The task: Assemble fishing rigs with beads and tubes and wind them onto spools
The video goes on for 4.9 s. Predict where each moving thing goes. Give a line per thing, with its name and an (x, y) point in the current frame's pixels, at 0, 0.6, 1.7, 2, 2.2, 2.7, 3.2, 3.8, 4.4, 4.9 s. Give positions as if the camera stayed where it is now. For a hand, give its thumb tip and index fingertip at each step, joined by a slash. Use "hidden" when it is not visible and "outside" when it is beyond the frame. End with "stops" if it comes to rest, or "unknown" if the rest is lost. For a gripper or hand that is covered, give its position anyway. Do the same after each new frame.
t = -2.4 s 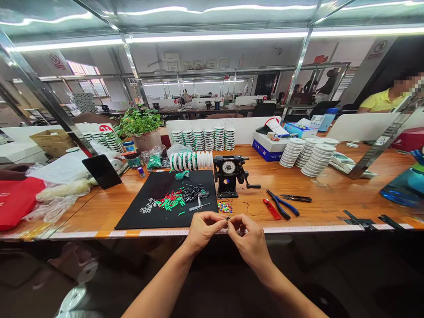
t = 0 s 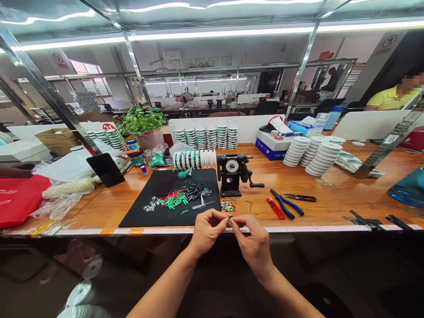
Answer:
red thread snips: (276, 208) (276, 208) (276, 208) (274, 201) (272, 196) (249, 233) (239, 246) (239, 247) (249, 245) (257, 249)
right hand: (234, 222)/(233, 224) (239, 226)/(237, 228) (278, 194)/(279, 197) (268, 197)/(270, 196) (270, 199)/(272, 194) (254, 228)/(243, 238) (240, 237)/(237, 258) (240, 236)/(235, 259) (240, 240)/(234, 247) (241, 237)/(240, 244)

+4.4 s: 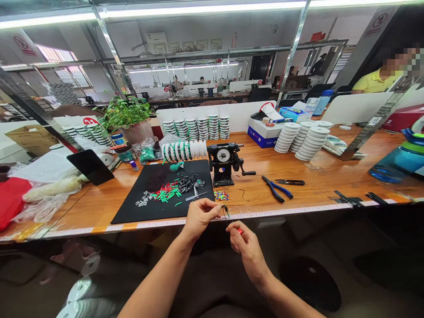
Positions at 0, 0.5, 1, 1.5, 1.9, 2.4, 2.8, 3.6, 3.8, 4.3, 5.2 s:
red thread snips: (240, 231) (247, 234) (252, 214) (258, 194) stops
right hand: (231, 228)/(226, 234) (232, 225)/(232, 231) (240, 205)/(238, 200) (225, 214)/(224, 214) (228, 212)/(230, 217) (226, 210)/(229, 216) (226, 210)/(229, 216) (222, 208)/(225, 210) (220, 209)/(222, 202) (218, 208)/(221, 206) (226, 191)/(228, 194)

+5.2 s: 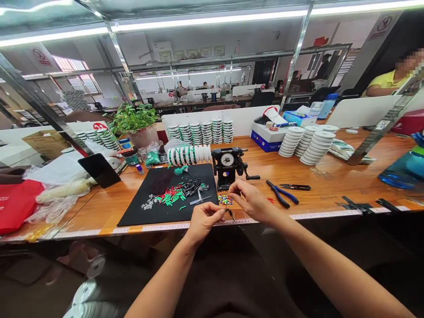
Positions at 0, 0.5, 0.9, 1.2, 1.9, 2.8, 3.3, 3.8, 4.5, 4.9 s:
fishing line rig with green and black beads: (229, 212) (228, 206) (233, 208) (229, 208) (234, 209) (236, 242) (239, 239) (233, 228) stops
left hand: (227, 211)/(224, 213) (231, 208)/(226, 206) (234, 216)/(226, 205) (229, 208)/(228, 210) (230, 211)/(233, 211) (192, 202)/(192, 204) (204, 196)/(205, 196) (227, 230)/(232, 230) (227, 229)/(232, 232) (232, 232)/(232, 222)
right hand: (230, 196)/(233, 198) (233, 214)/(228, 208) (235, 210)/(233, 209) (234, 211)/(232, 211) (234, 209)/(235, 213) (238, 237)/(236, 240) (239, 231)/(240, 235) (237, 227)/(237, 228) (235, 228)/(236, 230) (235, 231)/(234, 229)

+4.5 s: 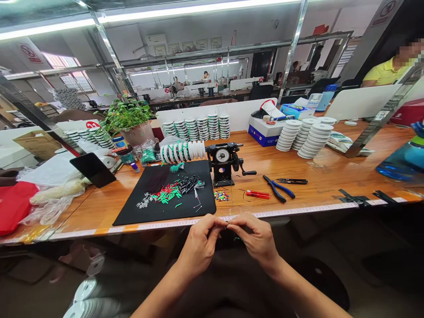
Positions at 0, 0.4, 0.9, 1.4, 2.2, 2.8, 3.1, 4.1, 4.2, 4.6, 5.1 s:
left hand: (222, 226)/(227, 229) (227, 229)/(227, 219) (228, 238)/(228, 238) (229, 241)/(232, 241) stops
right hand: (230, 225)/(230, 227) (229, 227)/(228, 226) (233, 233)/(235, 233) (231, 238)/(236, 242) (232, 242)/(235, 243) (231, 240)/(235, 240) stops

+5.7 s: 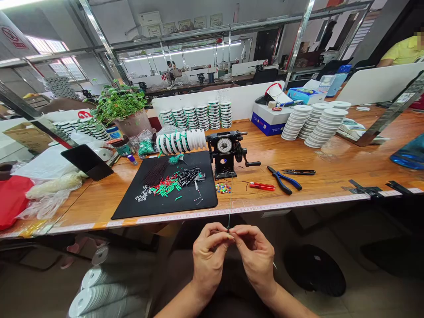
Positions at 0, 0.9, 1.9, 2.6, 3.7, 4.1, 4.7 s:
fishing line rig with green and black beads: (229, 228) (229, 228) (228, 231) (226, 231) (225, 233) (225, 234) (225, 249)
small clear plastic tube: hidden hidden (231, 256) hidden hidden (228, 263) (224, 269)
left hand: (231, 239)/(234, 239) (232, 239)/(235, 239) (228, 239)/(228, 237) (228, 238)/(228, 238) (229, 241)/(230, 242) (228, 246)/(228, 250) (220, 256)/(221, 258)
right hand: (234, 235)/(237, 234) (233, 233)/(235, 230) (230, 226)/(225, 226) (231, 229)/(225, 228) (224, 230)/(226, 231) (229, 222)/(230, 227) (226, 256)/(223, 253)

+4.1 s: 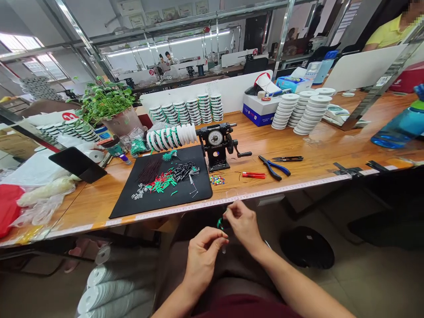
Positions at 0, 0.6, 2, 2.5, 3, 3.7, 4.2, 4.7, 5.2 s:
fishing line rig with green and black beads: (221, 223) (220, 237) (234, 240) (232, 240) (235, 240) (233, 250) (233, 253) (239, 251) (240, 253)
small clear plastic tube: (224, 249) (220, 255) (229, 267) (228, 269) (232, 272) (234, 272) (235, 273) (233, 267) (229, 279)
left hand: (223, 234)/(224, 238) (216, 243)/(217, 245) (222, 252)/(224, 254) (220, 249)/(219, 247) (225, 249)/(221, 248) (228, 262)/(230, 263) (232, 262)/(228, 263) (232, 262)/(231, 265) (232, 263)/(227, 257)
right hand: (224, 213)/(225, 217) (222, 243)/(219, 241) (227, 245)/(228, 246) (225, 242)/(227, 248) (231, 239)/(231, 244) (233, 253)/(235, 260) (234, 252)/(235, 255) (234, 252)/(233, 258) (237, 257)/(237, 260)

